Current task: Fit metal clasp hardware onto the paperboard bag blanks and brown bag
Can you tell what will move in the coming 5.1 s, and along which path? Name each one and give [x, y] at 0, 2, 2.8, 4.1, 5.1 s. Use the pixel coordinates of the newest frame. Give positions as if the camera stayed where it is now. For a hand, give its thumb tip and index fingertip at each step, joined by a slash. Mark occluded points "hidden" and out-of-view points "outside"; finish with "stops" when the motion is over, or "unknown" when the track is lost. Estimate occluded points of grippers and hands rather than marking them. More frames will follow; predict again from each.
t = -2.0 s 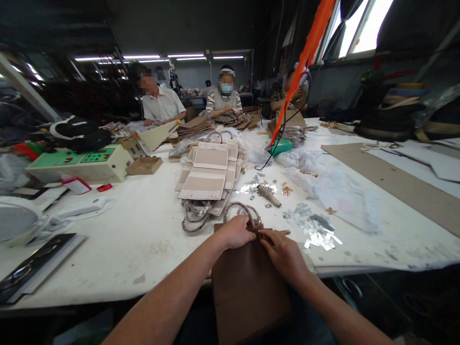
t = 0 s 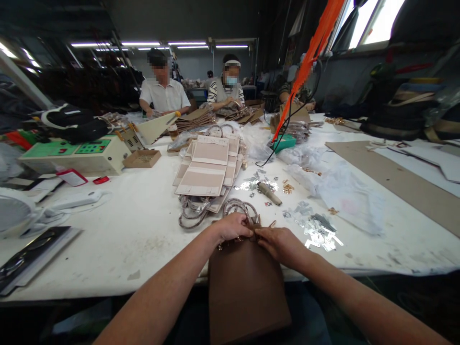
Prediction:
brown bag blank with handle: [247, 286] [168, 198] stops
brown bag blank with handle: hidden [253, 243] [249, 267] [229, 289] [227, 287]
small gold clasp piece: hidden hidden [290, 188] [224, 240] [220, 241]
right hand: [261, 241]/[255, 239] [283, 221]/[276, 221] [292, 190]/[290, 191] [224, 244]/[219, 242] [222, 244]/[220, 243]

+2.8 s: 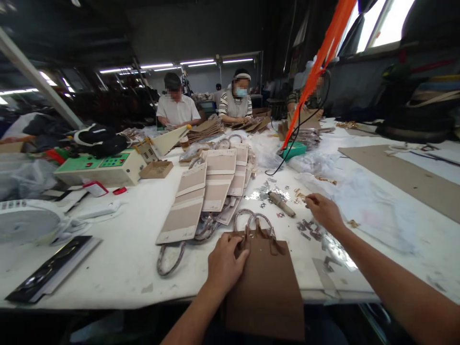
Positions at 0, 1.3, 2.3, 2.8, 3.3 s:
brown bag blank with handle: [264, 286] [245, 310] [242, 308] [235, 285] [240, 275]
small gold clasp piece: [304, 198] [236, 253] [233, 254] hidden hidden
left hand: [245, 251]/[243, 241] [222, 252]/[229, 249] [222, 252]/[229, 248] [223, 258]/[233, 256] [224, 256]/[231, 251]
right hand: [306, 200]/[304, 201] [236, 258]/[232, 255] [235, 258]/[232, 256] [232, 266]/[231, 266] unknown

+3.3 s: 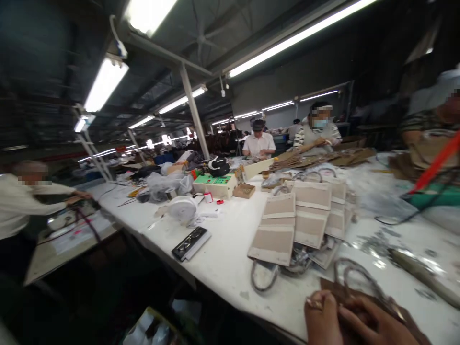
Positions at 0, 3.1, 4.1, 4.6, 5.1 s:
brown bag blank with handle: [363, 321] outside [332, 289] [352, 325] outside
left hand: [325, 290]/[331, 290] outside/[395, 330] outside/[397, 332] unknown

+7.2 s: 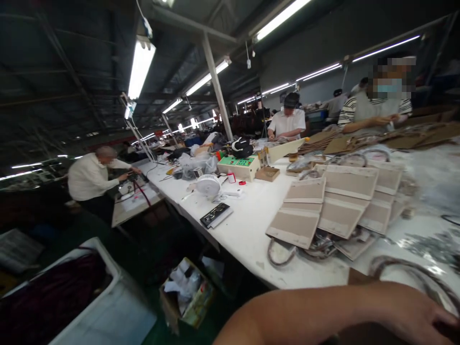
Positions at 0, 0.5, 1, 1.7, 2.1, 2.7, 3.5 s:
brown bag blank with handle: [367, 331] [413, 329] outside outside outside outside outside
left hand: outside outside/[382, 288] [411, 306]/[378, 266] [411, 296]/[393, 282] [399, 284]/[392, 283] [382, 272]/[414, 296] [373, 267]/[413, 298]

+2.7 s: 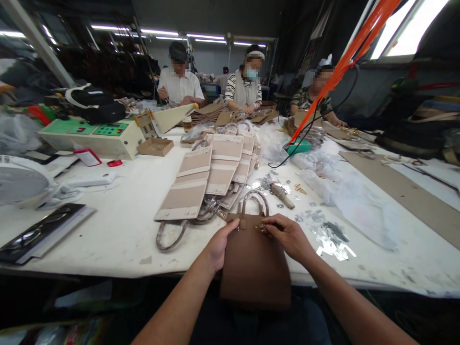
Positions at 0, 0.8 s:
right hand: [266, 224]/[262, 224] [259, 226]/[253, 229]

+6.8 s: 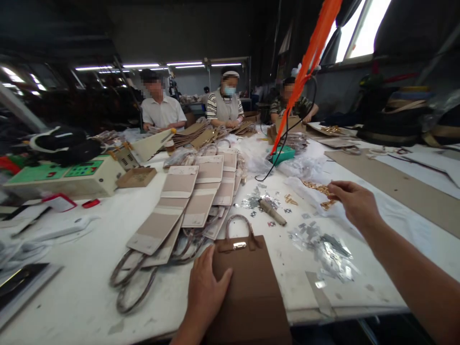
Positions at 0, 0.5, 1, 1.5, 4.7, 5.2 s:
brown bag blank with handle: [246, 292] [250, 300] [253, 306] [252, 311] [236, 267] [237, 263]
white plastic bag of gold hardware: [367, 220] [388, 235] [388, 235] [388, 235] hidden hidden
left hand: [224, 267]/[215, 245] [233, 261]/[225, 253] [231, 261]/[221, 252] [224, 254]/[233, 257] [231, 278]/[232, 273] [229, 275]/[233, 269]
right hand: [326, 185]/[328, 185] [254, 263]/[248, 258] [249, 270]/[247, 261] [248, 281]/[242, 268] unknown

